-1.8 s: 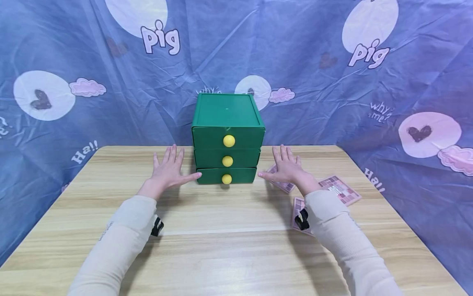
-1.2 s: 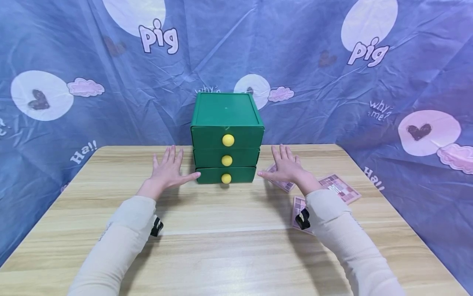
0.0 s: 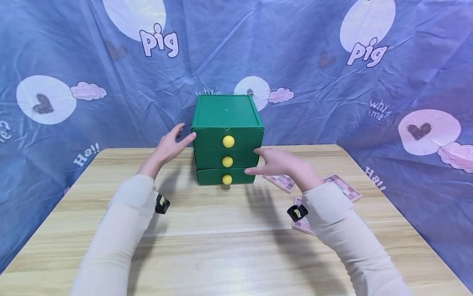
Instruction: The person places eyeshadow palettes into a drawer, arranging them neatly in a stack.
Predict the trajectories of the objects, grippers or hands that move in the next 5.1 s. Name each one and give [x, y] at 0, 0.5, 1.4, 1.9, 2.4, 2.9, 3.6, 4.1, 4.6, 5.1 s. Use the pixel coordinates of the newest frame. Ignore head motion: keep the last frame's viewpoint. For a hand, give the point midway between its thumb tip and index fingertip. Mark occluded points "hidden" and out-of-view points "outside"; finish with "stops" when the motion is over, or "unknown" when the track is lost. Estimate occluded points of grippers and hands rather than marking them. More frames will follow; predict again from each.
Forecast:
green drawer with yellow knob: [228, 138] [228, 138] [228, 138] [228, 138] [228, 138] [229, 142] [229, 148] [229, 153] [230, 158] [230, 162]
left hand: [192, 128] [193, 116] [200, 107] stops
right hand: [254, 161] [238, 159] [228, 153] [228, 143] [228, 142] [229, 146] [229, 154] [229, 161] [231, 169] [231, 177]

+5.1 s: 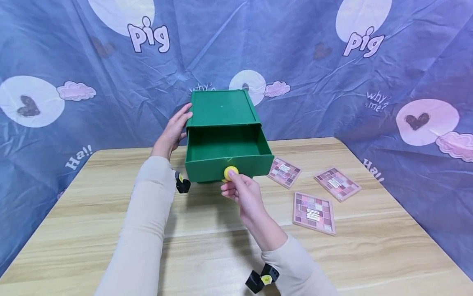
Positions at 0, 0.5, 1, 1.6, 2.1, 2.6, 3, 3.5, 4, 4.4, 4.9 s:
right hand: [230, 176] [231, 183] [231, 189] [231, 191] [238, 197] [260, 199] [270, 198] [291, 198] [310, 206] [316, 211] [322, 218]

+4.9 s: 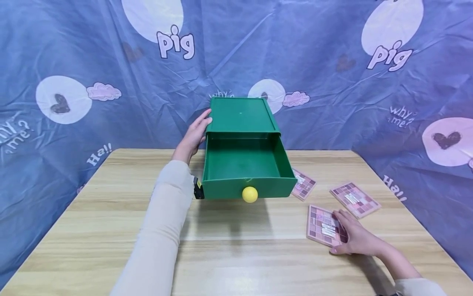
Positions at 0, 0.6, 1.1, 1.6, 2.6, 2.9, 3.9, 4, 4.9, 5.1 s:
pink eyeshadow palette: [329, 228] [328, 227] [328, 225] [331, 211] [335, 178] [332, 170] [313, 147] [309, 146] [260, 149] [253, 152]
right hand: [340, 233] [341, 233] [343, 230] [349, 218] [352, 183] [351, 173] [331, 149] [326, 148] [275, 149] [267, 151]

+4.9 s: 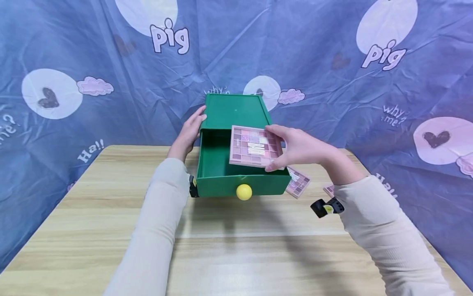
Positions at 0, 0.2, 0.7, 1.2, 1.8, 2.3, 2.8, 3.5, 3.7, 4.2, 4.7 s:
pink eyeshadow palette: [256, 147] [249, 150] [239, 153] [229, 158] [223, 164] stops
right hand: [270, 147] [263, 149] [252, 152] [243, 156] [237, 160] [235, 167] [234, 169] [234, 159] [236, 154] [252, 140] [282, 130]

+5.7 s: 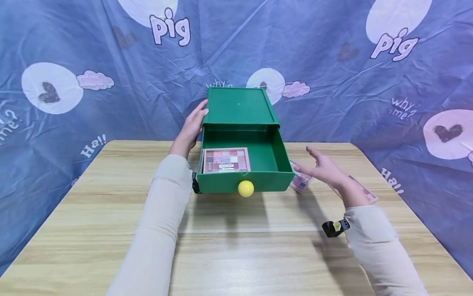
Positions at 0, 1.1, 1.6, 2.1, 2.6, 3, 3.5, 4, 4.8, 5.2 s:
pink eyeshadow palette: [299, 177] [299, 176] [298, 176] [299, 176] [298, 177] [299, 176] [300, 173] [306, 163] [321, 137] [320, 125]
right hand: [308, 157] [312, 181] [312, 183] [313, 182] [313, 179] [314, 178] [319, 174] [329, 165] [347, 140] [346, 126]

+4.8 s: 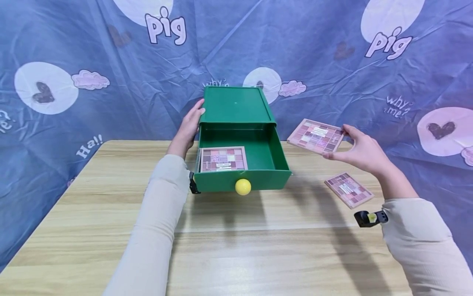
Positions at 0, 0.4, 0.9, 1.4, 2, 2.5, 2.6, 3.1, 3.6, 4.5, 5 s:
pink eyeshadow palette: [316, 136] [314, 124] [292, 121] [263, 128] [240, 145] [232, 152] [231, 154] [227, 155] [224, 159] stops
right hand: [342, 138] [341, 125] [318, 122] [290, 127] [265, 142] [255, 146] [254, 146] [249, 151] [245, 158] [249, 152] [295, 143]

